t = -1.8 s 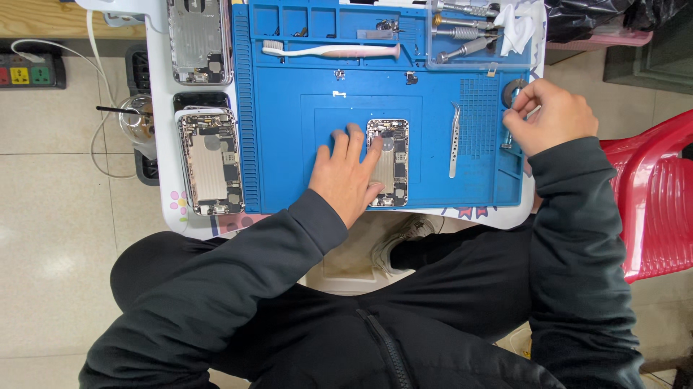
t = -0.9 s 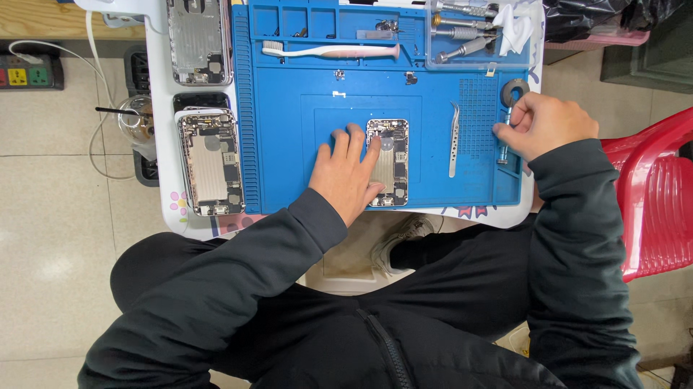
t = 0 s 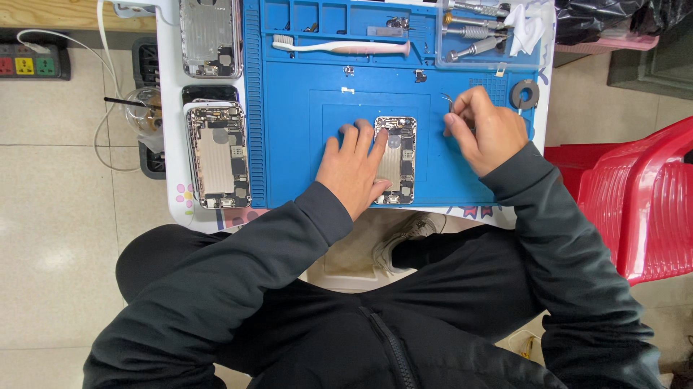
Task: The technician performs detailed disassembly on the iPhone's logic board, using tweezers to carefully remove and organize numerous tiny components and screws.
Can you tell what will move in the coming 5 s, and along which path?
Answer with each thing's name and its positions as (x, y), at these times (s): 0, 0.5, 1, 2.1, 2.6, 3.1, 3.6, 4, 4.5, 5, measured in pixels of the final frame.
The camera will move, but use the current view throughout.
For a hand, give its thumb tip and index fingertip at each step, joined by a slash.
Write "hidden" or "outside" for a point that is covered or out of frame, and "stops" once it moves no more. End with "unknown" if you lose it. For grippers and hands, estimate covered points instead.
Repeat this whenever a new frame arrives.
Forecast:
curved metal tweezers: (463, 115) (421, 123) (419, 129) (417, 128) (417, 129) (418, 128) (417, 129) (422, 128) (426, 123) (420, 126)
left hand: (392, 183)/(383, 132) (395, 184)/(382, 133) (392, 184)/(382, 133) (392, 183)/(382, 133) (393, 182)/(382, 132) (392, 183)/(382, 133) (392, 183)/(383, 132) (392, 178)/(382, 133) (394, 121)/(402, 116) (388, 117)/(397, 117)
right hand: (450, 115)/(456, 113) (414, 121)/(413, 116) (413, 124)/(410, 119) (411, 125)/(408, 121) (412, 126)/(409, 121) (412, 124)/(409, 121) (411, 125)/(408, 122) (416, 122)/(410, 118) (434, 118)/(419, 115) (436, 126)/(416, 122)

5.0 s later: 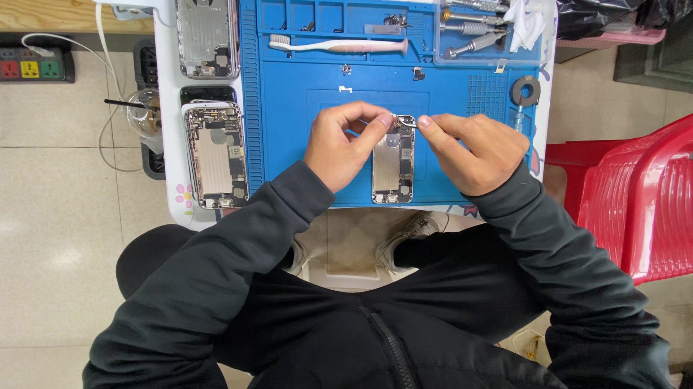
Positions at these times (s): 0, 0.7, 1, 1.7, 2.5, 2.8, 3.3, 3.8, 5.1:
curved metal tweezers: (420, 125) (416, 130) (414, 130) (424, 123) (449, 104) (449, 112) (451, 127) stops
left hand: (387, 117)/(395, 117) (382, 118)/(393, 123) (382, 118)/(389, 122) (379, 118)/(386, 122) (372, 113)/(381, 118) (374, 116)/(382, 122) (380, 121)/(388, 126) (383, 124)/(390, 128) (385, 125)/(392, 130)
right hand: (435, 125)/(415, 122) (430, 129)/(413, 126) (425, 128)/(410, 126) (424, 122)/(416, 111) (432, 112)/(430, 108) (439, 111)/(440, 108) (431, 122)/(435, 125) (428, 124)/(431, 127) (424, 122)/(426, 126)

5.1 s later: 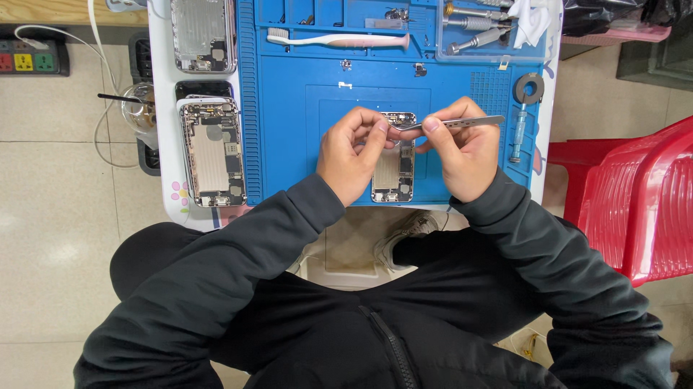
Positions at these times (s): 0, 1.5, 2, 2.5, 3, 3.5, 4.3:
curved metal tweezers: (448, 123) (408, 72) stops
left hand: (385, 123)/(392, 128) (389, 171)/(382, 134) stops
right hand: (425, 121)/(427, 125) (394, 68)/(387, 64) (392, 62)/(386, 61) (392, 63)/(386, 68) stops

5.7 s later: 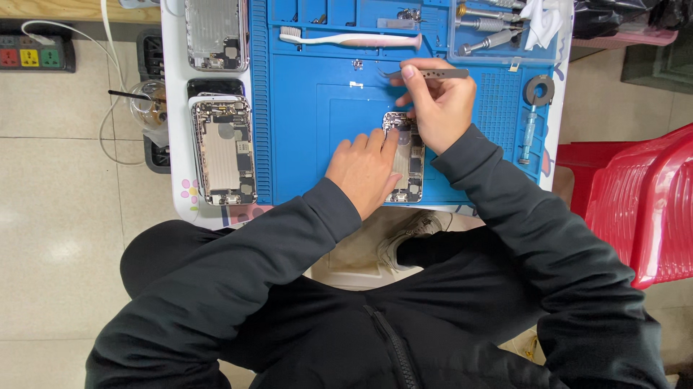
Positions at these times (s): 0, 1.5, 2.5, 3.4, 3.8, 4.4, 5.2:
curved metal tweezers: (424, 73) (424, 110) (416, 75) (408, 69) (406, 71) (407, 71) (432, 82)
right hand: (409, 69)/(402, 66) (415, 105)/(412, 104) (402, 75)/(402, 70) (392, 66)/(394, 66) (392, 66)/(392, 68) (392, 66)/(392, 66) (412, 82)/(413, 75)

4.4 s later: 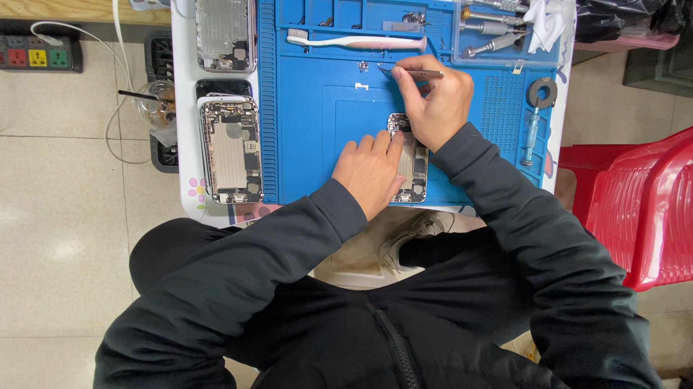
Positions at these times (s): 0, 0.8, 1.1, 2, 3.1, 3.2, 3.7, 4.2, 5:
curved metal tweezers: (413, 73) (437, 84) (470, 97) (443, 104) (446, 100) (445, 100) (447, 100) (449, 97) (445, 103)
right hand: (398, 69)/(398, 69) (417, 84)/(418, 77) (448, 91)/(450, 89) (432, 102)/(432, 102) stops

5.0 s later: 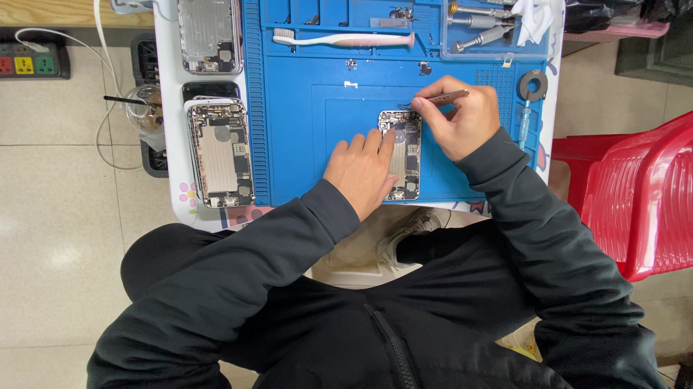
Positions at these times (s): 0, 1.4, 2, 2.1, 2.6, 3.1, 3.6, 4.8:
curved metal tweezers: (434, 99) (411, 64) (409, 65) (410, 64) (411, 65) (409, 65) (410, 65) (470, 71)
right hand: (422, 97)/(419, 98) (396, 60)/(395, 67) (396, 60)/(396, 66) (395, 61)/(395, 64) (396, 61)/(396, 66) (396, 62)/(394, 65) (394, 61)/(394, 66) (445, 66)/(446, 63)

